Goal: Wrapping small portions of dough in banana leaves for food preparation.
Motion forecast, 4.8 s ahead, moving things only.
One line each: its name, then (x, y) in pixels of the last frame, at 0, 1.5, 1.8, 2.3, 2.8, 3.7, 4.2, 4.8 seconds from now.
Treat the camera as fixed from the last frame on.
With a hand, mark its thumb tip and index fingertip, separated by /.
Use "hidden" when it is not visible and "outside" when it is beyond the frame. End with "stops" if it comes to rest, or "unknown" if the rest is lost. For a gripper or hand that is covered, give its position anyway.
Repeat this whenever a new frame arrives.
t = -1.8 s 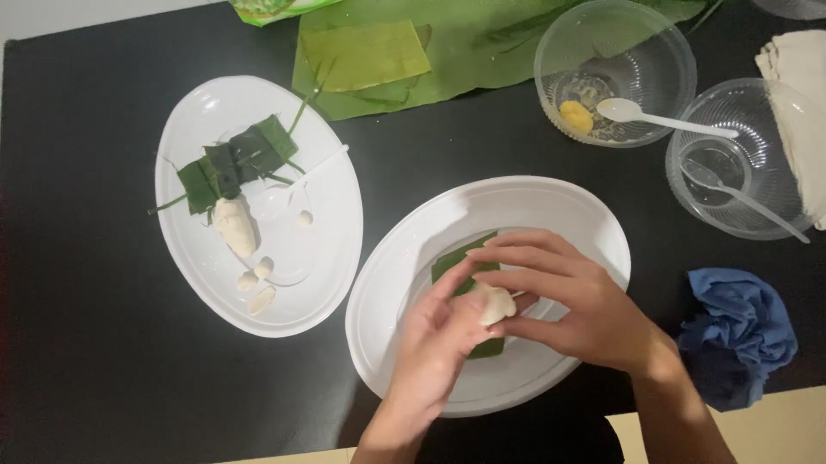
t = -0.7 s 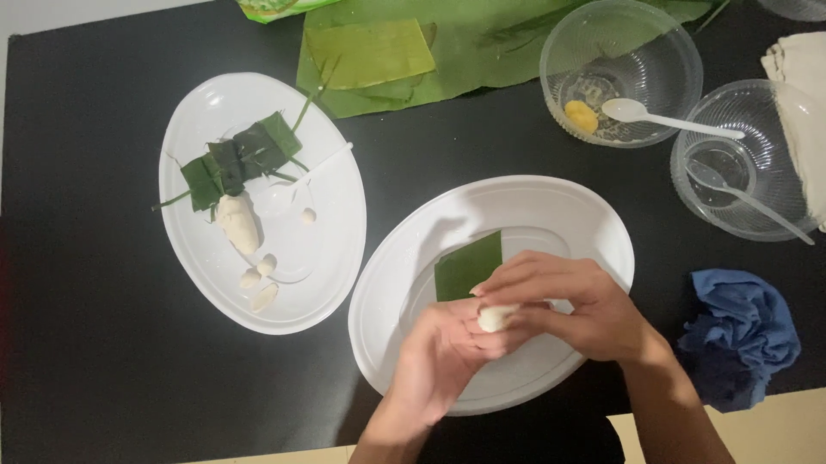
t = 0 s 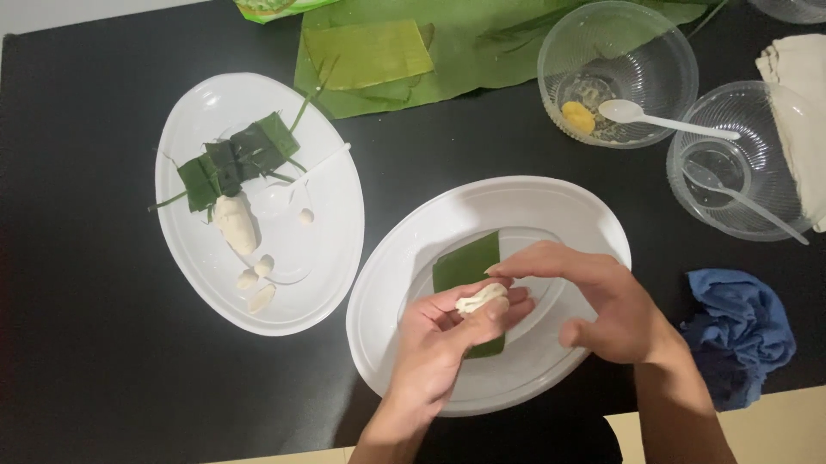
small piece of white dough: (481, 300) (491, 303) (501, 354) (484, 340) (466, 284) (454, 290) (455, 286) (459, 275)
small green banana leaf piece: (467, 276) (467, 276) (467, 276) (467, 276) (461, 296) (454, 302) (459, 296) (459, 287)
left hand: (506, 307)/(513, 282) (471, 293)/(517, 287) (504, 367)/(508, 338) (479, 344)/(474, 327) (458, 318)/(442, 295) (460, 328)/(435, 285) (475, 335)/(445, 279) (485, 331)/(456, 277)
right hand: (566, 342)/(501, 274) (506, 301)/(493, 284) (514, 359)/(509, 348) (500, 341)/(494, 330) (478, 285)/(481, 277) (470, 310)/(468, 279) (450, 344)/(460, 281) (457, 351)/(465, 275)

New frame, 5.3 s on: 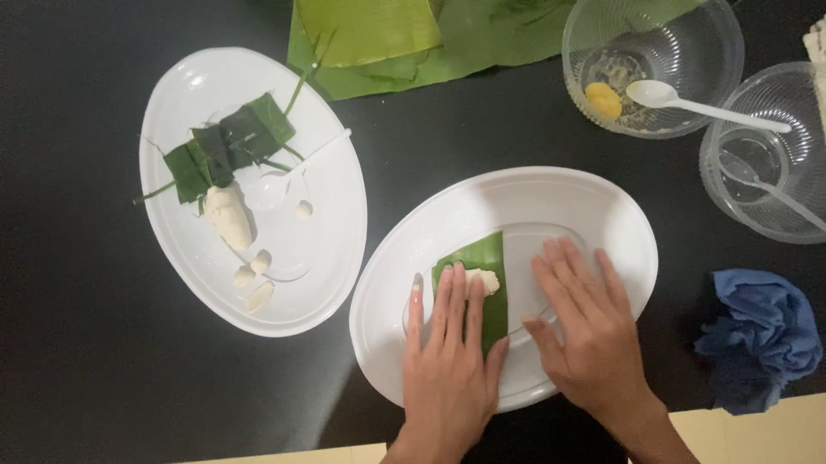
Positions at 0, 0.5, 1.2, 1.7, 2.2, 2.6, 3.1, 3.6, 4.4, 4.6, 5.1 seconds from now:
small green banana leaf piece: (485, 302) (497, 314) (485, 328) (486, 327) (480, 335) (458, 333) (457, 328) (462, 326) (470, 327) (475, 329) (492, 339)
white plastic spoon: (692, 106) (681, 101) (655, 83) (652, 92) (712, 107) (498, 280) (493, 281) (480, 281) (538, 269) (631, 161) (685, 70)
left hand: (509, 335)/(477, 278) (513, 347)/(480, 280) (512, 353)/(473, 285) (514, 353)/(474, 284) (506, 355)/(455, 276) (480, 358)/(438, 297) (487, 368)/(434, 299) (488, 366)/(437, 299) (495, 365)/(441, 300) (497, 365)/(443, 300) (499, 368)/(462, 326)
right hand: (524, 316)/(533, 261) (688, 119)/(689, 104) (721, 96)/(682, 108) (724, 107)/(704, 121) (703, 143)/(702, 127) (530, 280)/(509, 281) (534, 281)/(504, 289) (523, 282)/(491, 289) (587, 266)/(548, 268) (680, 158)/(681, 189) (701, 63)/(715, 46)

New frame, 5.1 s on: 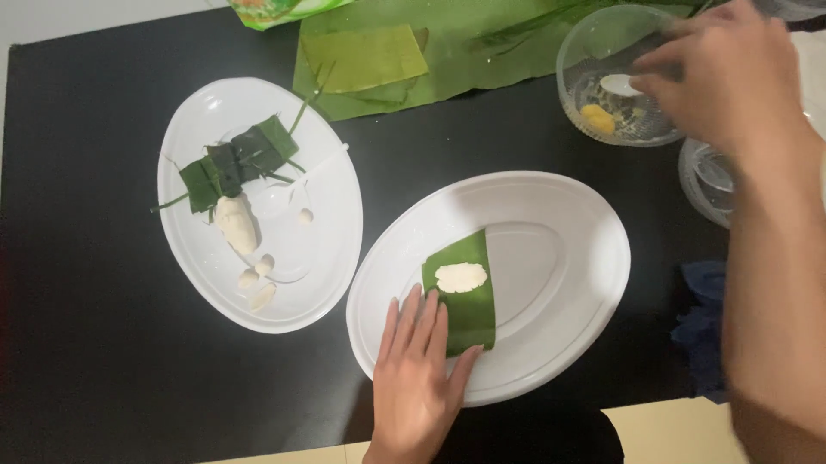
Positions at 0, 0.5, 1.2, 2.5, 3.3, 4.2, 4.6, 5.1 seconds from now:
small piece of white dough: (461, 277) (461, 277) (461, 277) (468, 290) (467, 296) hidden hidden hidden
small green banana leaf piece: (463, 299) (455, 297) (459, 304) (472, 313) (471, 315) (467, 331) (475, 337) (475, 336)
white plastic spoon: (627, 85) (644, 105) stops
left hand: (478, 343)/(444, 307) (453, 343)/(453, 339) (464, 341)/(457, 324) (461, 325)/(457, 275) (464, 326)/(459, 283) (454, 294)/(446, 296) (445, 309)/(454, 309) (440, 333)/(463, 320)
right hand: (639, 79)/(649, 65) (472, 236)/(469, 239) (472, 260)/(478, 253) (476, 336)/(467, 281) (474, 285)/(473, 266) (466, 300)/(480, 291) (482, 288)/(486, 299) (490, 309)/(472, 297)

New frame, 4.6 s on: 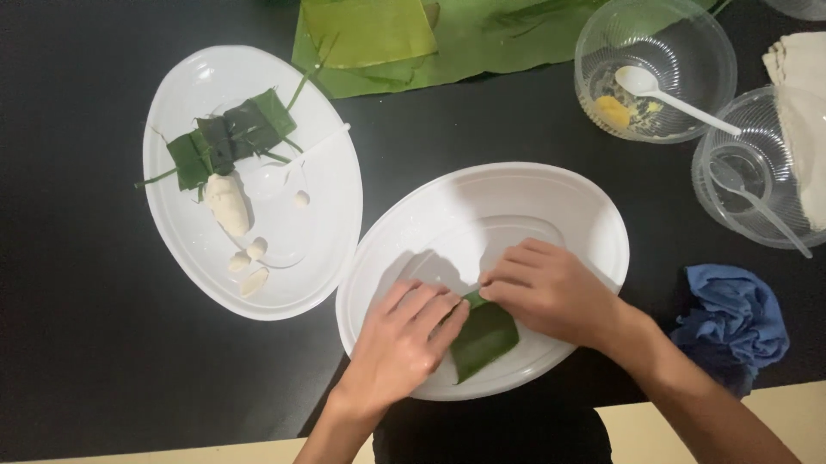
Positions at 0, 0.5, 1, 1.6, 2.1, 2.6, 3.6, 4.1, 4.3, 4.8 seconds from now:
small green banana leaf piece: (481, 335) (480, 334) (479, 332) (490, 336) (475, 336) (471, 324) (455, 270) (454, 268) (452, 268) (448, 259)
left hand: (452, 306)/(461, 306) (444, 329)/(468, 317) (447, 330)/(468, 309) (524, 404)/(483, 315) (450, 319)/(451, 291) (465, 324)/(462, 311) (466, 268)/(467, 257) (472, 271)/(464, 259) (469, 268)/(461, 258) (459, 258)/(469, 262)
right hand: (490, 284)/(493, 296) (496, 307)/(479, 293) (490, 308)/(478, 292) (491, 357)/(475, 298) (485, 319)/(478, 299) (485, 322)/(489, 312) (485, 275)/(480, 268) (467, 296)/(470, 275) (469, 290)/(467, 273) (485, 262)/(487, 255)

